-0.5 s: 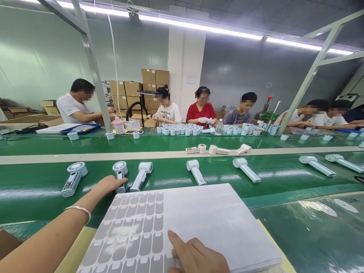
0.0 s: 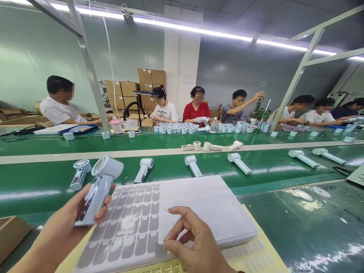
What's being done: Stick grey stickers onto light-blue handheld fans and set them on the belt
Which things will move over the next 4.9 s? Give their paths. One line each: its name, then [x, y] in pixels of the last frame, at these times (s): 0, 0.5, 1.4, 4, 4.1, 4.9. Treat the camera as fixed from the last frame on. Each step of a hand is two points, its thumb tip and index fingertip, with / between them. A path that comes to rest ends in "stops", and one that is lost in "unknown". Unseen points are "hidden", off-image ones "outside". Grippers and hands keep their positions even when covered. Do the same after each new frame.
light-blue handheld fan: [98, 190] [98, 216] outside hidden outside outside
grey sticker: [162, 247] outside outside hidden hidden hidden
small white oval sticker: [167, 210] [139, 253] [133, 250] hidden hidden hidden
right hand: [165, 250]/[164, 214] outside/[140, 263] outside/[133, 258] outside outside outside

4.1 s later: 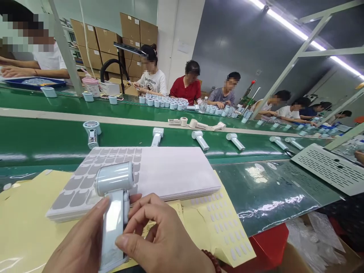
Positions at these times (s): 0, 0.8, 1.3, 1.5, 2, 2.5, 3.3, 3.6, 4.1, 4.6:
light-blue handheld fan: [114, 208] [107, 199] [105, 188] [81, 161] [84, 126] [93, 129] stops
light-blue handheld fan: [92, 133] [92, 133] [92, 133] [92, 133] [92, 133] [85, 137] hidden hidden hidden hidden
grey sticker: hidden hidden hidden hidden [136, 160] [137, 159] [112, 191] [91, 235] [87, 237] [84, 237]
small white oval sticker: hidden hidden hidden hidden [139, 138] [144, 137] [126, 151] [112, 185] [111, 186] [108, 187]
right hand: [111, 246]/[126, 246] [114, 232]/[121, 231] [111, 212]/[128, 209] [140, 173]/[142, 166] [137, 156]/[138, 141] [136, 154]/[141, 139] [108, 183]/[127, 155] [75, 243]/[115, 190] [72, 247]/[112, 192] [76, 241]/[107, 192]

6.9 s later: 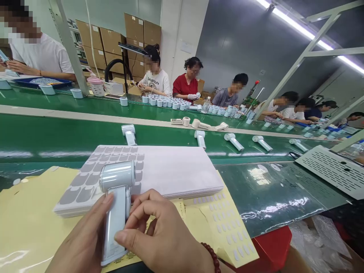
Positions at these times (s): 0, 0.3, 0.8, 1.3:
light-blue handheld fan: [117, 205] [116, 203] [117, 199] [97, 173]
left hand: [118, 197]/[114, 201] [120, 187]/[120, 183] [125, 196]/[124, 180] [109, 192]/[107, 170]
right hand: [99, 246]/[126, 239] [112, 241]/[126, 237] [119, 228]/[129, 230] [146, 193]/[154, 197]

